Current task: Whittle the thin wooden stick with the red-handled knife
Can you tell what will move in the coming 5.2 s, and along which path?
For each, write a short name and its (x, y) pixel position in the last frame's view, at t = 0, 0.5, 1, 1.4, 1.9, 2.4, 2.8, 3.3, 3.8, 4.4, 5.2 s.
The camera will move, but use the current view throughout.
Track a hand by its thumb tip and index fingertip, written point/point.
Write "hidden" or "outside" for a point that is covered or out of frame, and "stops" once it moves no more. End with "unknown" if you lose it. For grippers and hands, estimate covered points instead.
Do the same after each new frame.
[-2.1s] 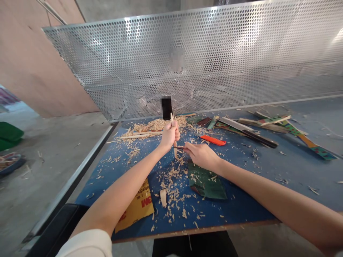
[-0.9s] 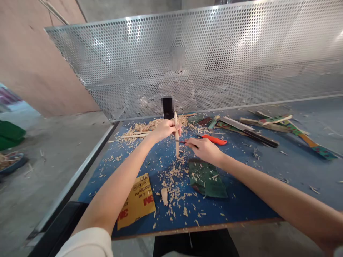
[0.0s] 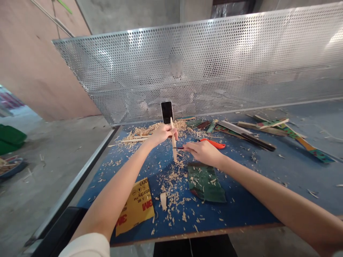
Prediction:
thin pale wooden stick: (174, 140) (174, 140) (174, 141) (175, 144) (174, 145) (172, 145) (171, 149) (171, 144) (172, 144) (173, 142) (168, 149)
red-handled utility knife: (214, 144) (214, 144) (214, 144) (214, 144) (214, 144) (214, 144) (214, 144) (214, 144) (204, 140) (204, 133) (182, 149)
slim dark red pen-like tool: (183, 148) (182, 148) (182, 152) (180, 152) (179, 152) (178, 153) (177, 154) (185, 150) (199, 150) (199, 150) hidden
left hand: (178, 129)/(177, 139) (179, 131)/(178, 139) (180, 130)/(178, 138) (179, 117)/(175, 130) (178, 120)/(173, 136) (171, 116)/(169, 132) (162, 118)/(163, 132) (169, 116)/(167, 132) (172, 117)/(170, 132) (180, 121)/(173, 132) (176, 120)/(169, 132)
right hand: (187, 149)/(184, 150) (186, 150)/(184, 151) (184, 154)/(183, 155) (188, 156)/(183, 154) (192, 157)/(182, 153) (187, 158)/(180, 154) (182, 160)/(180, 158) (188, 151)/(189, 151) (198, 139)/(199, 141) (204, 135)/(202, 136) (180, 152)/(182, 149)

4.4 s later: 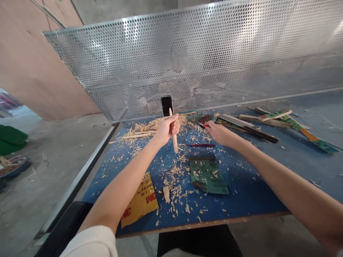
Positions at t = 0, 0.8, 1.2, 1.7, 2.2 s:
thin pale wooden stick: (174, 136) (169, 143) (168, 141) stops
red-handled utility knife: (205, 126) (183, 143) (182, 144) (181, 146) (180, 147)
left hand: (180, 114)/(173, 125) (177, 113)/(169, 126) (175, 113)/(169, 126) (173, 114)/(166, 126) (171, 114)/(164, 126)
right hand: (205, 129)/(204, 130) (181, 146)/(183, 143) (181, 147)/(184, 144) (178, 149)/(182, 148) (177, 149)/(182, 150)

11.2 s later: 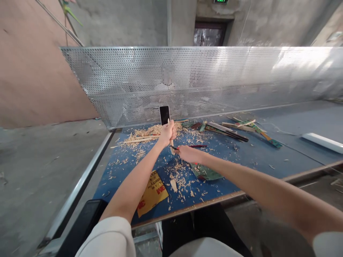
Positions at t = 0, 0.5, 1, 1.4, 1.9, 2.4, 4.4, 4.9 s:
left hand: (175, 119)/(171, 129) (174, 119)/(170, 129) (177, 118)/(171, 129) (175, 118)/(170, 129) (174, 118)/(169, 129) (178, 119)/(173, 130) (183, 119)/(177, 130) (175, 118)/(171, 129)

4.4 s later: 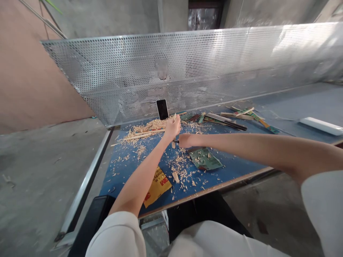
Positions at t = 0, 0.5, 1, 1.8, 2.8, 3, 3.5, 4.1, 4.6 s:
thin pale wooden stick: (174, 136) (172, 136) (173, 137) (172, 136) (172, 130) (175, 132) (177, 132) (176, 126) (174, 123)
red-handled utility knife: (178, 141) (177, 142) (177, 142) (178, 142) (185, 136) (186, 142) (193, 131) (195, 131) (197, 130)
left hand: (180, 113)/(175, 124) (172, 112)/(169, 124) (176, 112)/(172, 124) (173, 112)/(170, 124) (168, 112)/(166, 119) (171, 113)/(170, 120) (170, 113)/(169, 120) (161, 111)/(161, 116) (159, 113)/(159, 117)

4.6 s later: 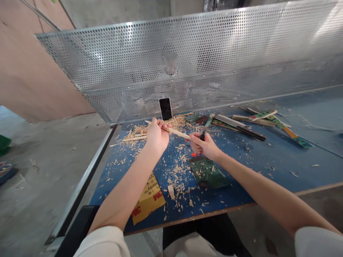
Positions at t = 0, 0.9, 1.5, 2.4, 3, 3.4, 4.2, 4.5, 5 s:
thin pale wooden stick: (173, 131) (184, 141) (189, 140) (187, 142) (185, 143) (186, 137) (186, 140) (186, 141) (187, 137)
red-handled utility knife: (200, 142) (207, 131) (199, 133) (198, 133) (195, 134) stops
left hand: (157, 117)/(156, 123) (195, 135)/(194, 136) (198, 135)/(194, 136) (197, 134)/(192, 137) (195, 136)/(191, 138) (192, 138)/(189, 138) unknown
right hand: (191, 137)/(190, 142) (199, 123)/(204, 131) (196, 135)/(197, 138) (198, 130)/(200, 134) (196, 131)/(198, 136) (195, 135)/(196, 136) (196, 134)/(196, 134) stops

